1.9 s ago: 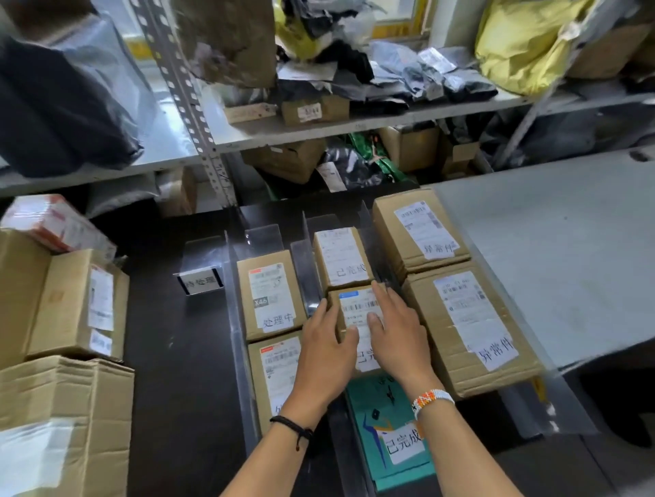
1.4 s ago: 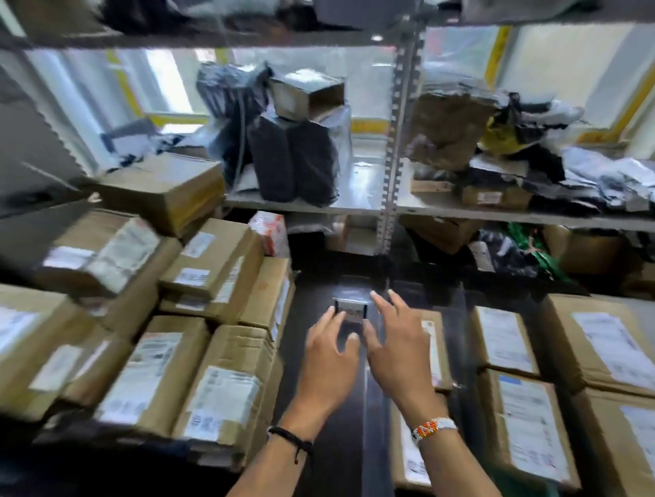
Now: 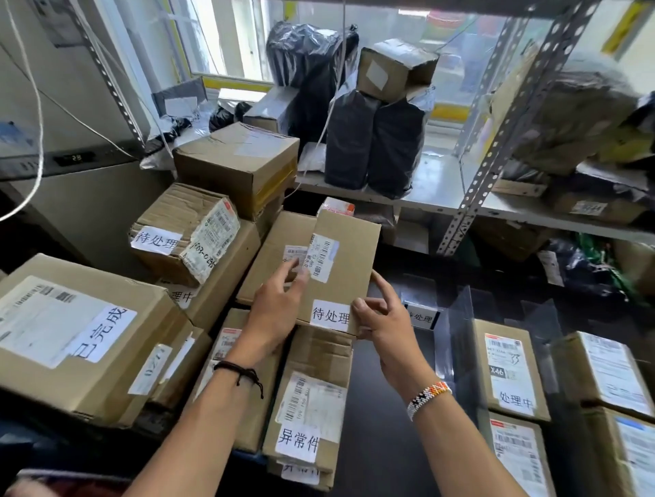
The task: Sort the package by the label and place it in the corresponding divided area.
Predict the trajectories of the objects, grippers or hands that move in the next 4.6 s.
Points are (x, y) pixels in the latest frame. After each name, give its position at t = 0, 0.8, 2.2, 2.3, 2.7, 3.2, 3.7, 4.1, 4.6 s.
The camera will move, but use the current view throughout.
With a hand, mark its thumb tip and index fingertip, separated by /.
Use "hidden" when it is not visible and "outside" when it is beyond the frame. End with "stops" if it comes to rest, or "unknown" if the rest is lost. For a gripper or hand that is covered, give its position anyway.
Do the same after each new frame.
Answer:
small flat cardboard box (待处理): (339, 271) (450, 322) (436, 366) stops
long cardboard box (待处理): (278, 256) (278, 256) (278, 256) (278, 256) (294, 264) (301, 267) (303, 252) (340, 229) (446, 258)
left hand: (305, 269)/(304, 256) (425, 321)/(418, 302) (408, 322)/(393, 309) (390, 305)/(376, 292) (271, 276)/(261, 258) (259, 279)/(266, 264) (281, 266)/(268, 235) (315, 224)/(301, 203) (462, 283)/(445, 246)
right hand: (355, 303)/(366, 273) (476, 352)/(481, 321) (438, 337)/(455, 310) (401, 326)/(418, 295) (308, 305)/(328, 277) (307, 280)/(310, 271) (312, 275)/(326, 252) (371, 275)/(385, 242) (515, 318)/(535, 277)

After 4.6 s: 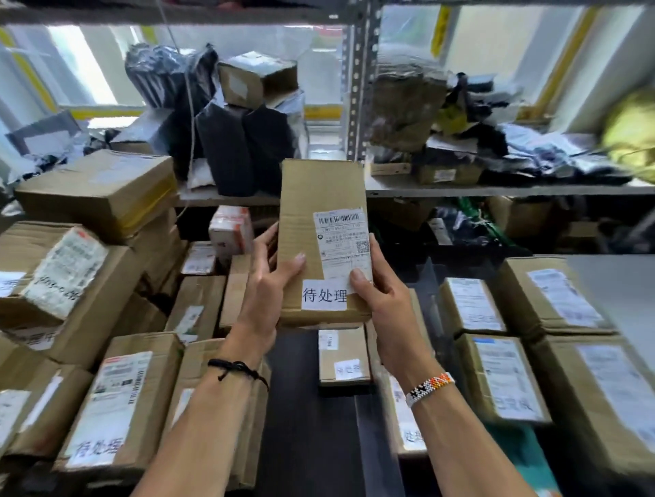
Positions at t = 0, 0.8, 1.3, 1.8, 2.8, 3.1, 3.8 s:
long cardboard box (待处理): (323, 241) (427, 282) (428, 305) (417, 308) (422, 309) stops
flat cardboard box with red-cornered label (异常件): (236, 290) (236, 290) (236, 290) (236, 290) (236, 290) (245, 287) (295, 258)
left hand: (303, 256)/(286, 228) (416, 289)/(397, 265) (412, 305)/(401, 281) (402, 318)/(387, 293) (273, 294)/(260, 267) (255, 297)/(230, 289) (265, 276)/(258, 261)
right hand: (352, 276)/(366, 239) (461, 308)/(472, 276) (457, 323)/(464, 298) (449, 326)/(458, 298) (300, 284)/(315, 245) (259, 326)/(275, 293) (306, 266)/(322, 253)

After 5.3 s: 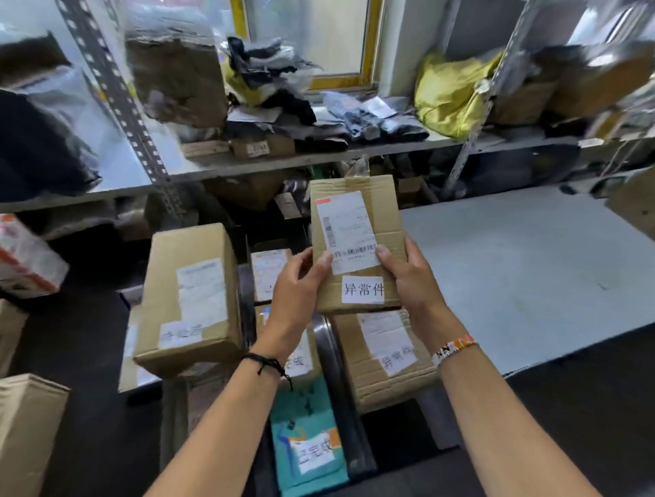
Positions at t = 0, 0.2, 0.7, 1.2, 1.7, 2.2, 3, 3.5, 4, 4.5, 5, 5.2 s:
flat cardboard box with red-cornered label (异常件): (357, 243) (348, 218) (342, 236) (348, 237) (352, 232) stops
worn cardboard box with wide white label (异常件): (26, 441) (26, 441) (26, 441) (26, 441) (26, 441) (26, 441) (59, 353) outside outside (288, 270) (374, 324) (365, 325)
left hand: (330, 255)/(327, 251) (334, 237)/(334, 224) (332, 240)/(329, 239) (326, 236)/(312, 234) (117, 207)/(111, 188) outside outside outside outside (222, 285)/(240, 277) (360, 311)/(364, 338) (355, 312)/(358, 341)
right hand: (376, 248)/(379, 232) (366, 217)/(365, 207) (356, 225)/(356, 226) (368, 217)/(385, 213) (160, 191)/(194, 160) outside outside outside outside (294, 282)/(287, 265) (409, 306)/(399, 297) (395, 311)/(394, 296)

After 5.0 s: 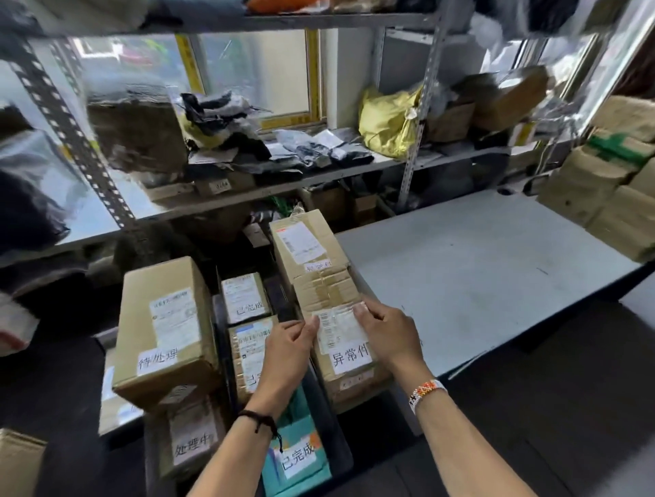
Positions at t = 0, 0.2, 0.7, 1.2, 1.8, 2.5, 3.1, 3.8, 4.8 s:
taped cardboard box with small blank sticker (异常件): (18, 463) (18, 463) (18, 463) (18, 463) (18, 463) outside (3, 361) outside (243, 219)
left hand: (317, 312)/(325, 337) (316, 315)/(324, 342) (317, 314)/(319, 326) (245, 295)/(260, 305) outside outside outside outside (159, 256)/(198, 248)
right hand: (360, 302)/(353, 297) (350, 309)/(350, 297) (357, 302)/(354, 297) (261, 269)/(270, 246) outside outside/(41, 429) outside outside (228, 232)/(240, 211)

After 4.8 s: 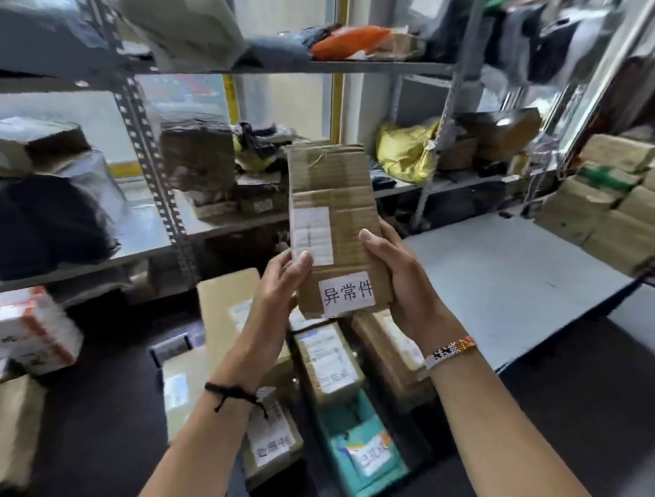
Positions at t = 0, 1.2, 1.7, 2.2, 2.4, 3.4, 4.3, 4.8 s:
taped cardboard box with small blank sticker (异常件): (336, 230) (374, 224) (321, 231) stops
large cardboard box with yellow tape (处理中): outside outside outside outside outside outside (74, 171) (119, 207)
left hand: (312, 254)/(318, 251) (353, 233)/(364, 243) (326, 190)/(303, 198) (79, 263)/(87, 269) outside outside outside outside/(25, 66)
right hand: (361, 236)/(356, 220) (381, 214)/(368, 229) (332, 177)/(332, 157) (97, 270)/(89, 262) outside outside (55, 104)/(110, 57) (82, 147)/outside

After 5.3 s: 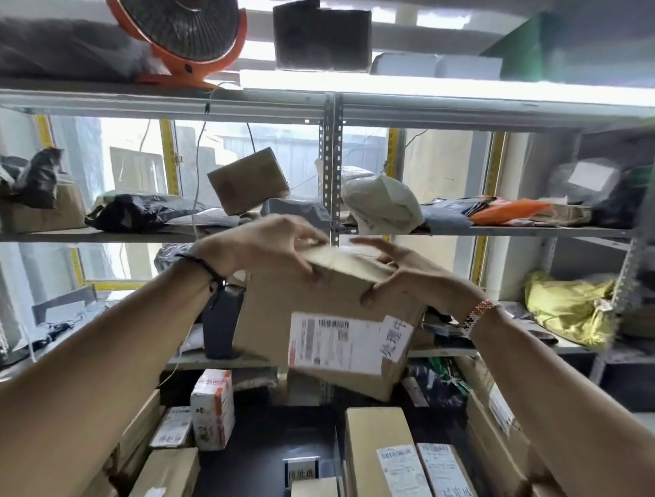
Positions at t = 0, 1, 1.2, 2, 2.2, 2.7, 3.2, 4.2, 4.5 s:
large cardboard box with yellow tape (处理中): (330, 320) (336, 275) (359, 288) (385, 425) (383, 435) (395, 438) (392, 459) stops
ribbed cardboard box with handwritten numbers (待处理): (31, 445) (31, 445) (31, 445) (31, 445) (31, 445) (31, 445) (31, 445) (25, 446) (44, 433)
left hand: (320, 284)/(334, 239) (272, 263)/(299, 270) (300, 276)/(323, 287) (354, 400)/(376, 412) (351, 410)/(373, 422) (357, 407)/(382, 423) (335, 395)/(351, 402) outside/(6, 365) (32, 385)/(30, 408)
right hand: (362, 307)/(346, 243) (359, 311)/(352, 292) (385, 321)/(373, 314) (423, 422)/(415, 452) (419, 430)/(413, 456) (426, 431)/(424, 461) (394, 387)/(418, 364) (38, 430)/(71, 411) (29, 424)/(79, 391)

